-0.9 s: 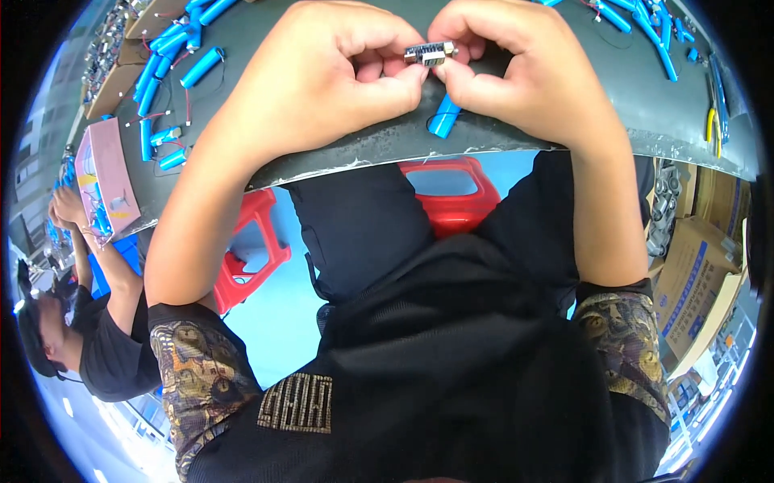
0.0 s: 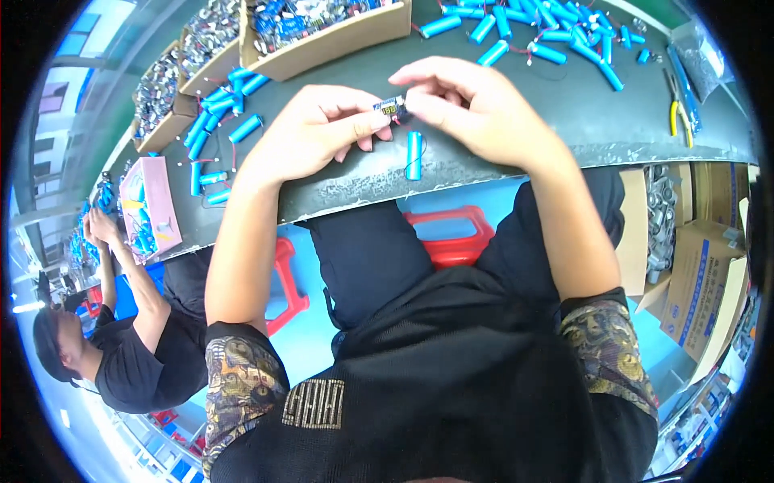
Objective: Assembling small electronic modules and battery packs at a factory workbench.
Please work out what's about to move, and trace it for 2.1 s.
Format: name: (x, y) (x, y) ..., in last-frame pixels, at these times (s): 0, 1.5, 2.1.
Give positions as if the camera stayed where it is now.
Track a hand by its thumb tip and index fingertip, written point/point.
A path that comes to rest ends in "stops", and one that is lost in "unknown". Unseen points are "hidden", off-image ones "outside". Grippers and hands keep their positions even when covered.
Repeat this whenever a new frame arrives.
small circuit board module: (391, 107) (650, 67) (653, 56)
blue cylindrical battery with wires: (414, 156) (661, 92) (646, 75)
left hand: (382, 119)/(387, 130) (450, 257)/(448, 251) (272, 209)/(261, 192)
right hand: (413, 116)/(400, 90) (656, 80)/(656, 76) (681, 174)/(677, 167)

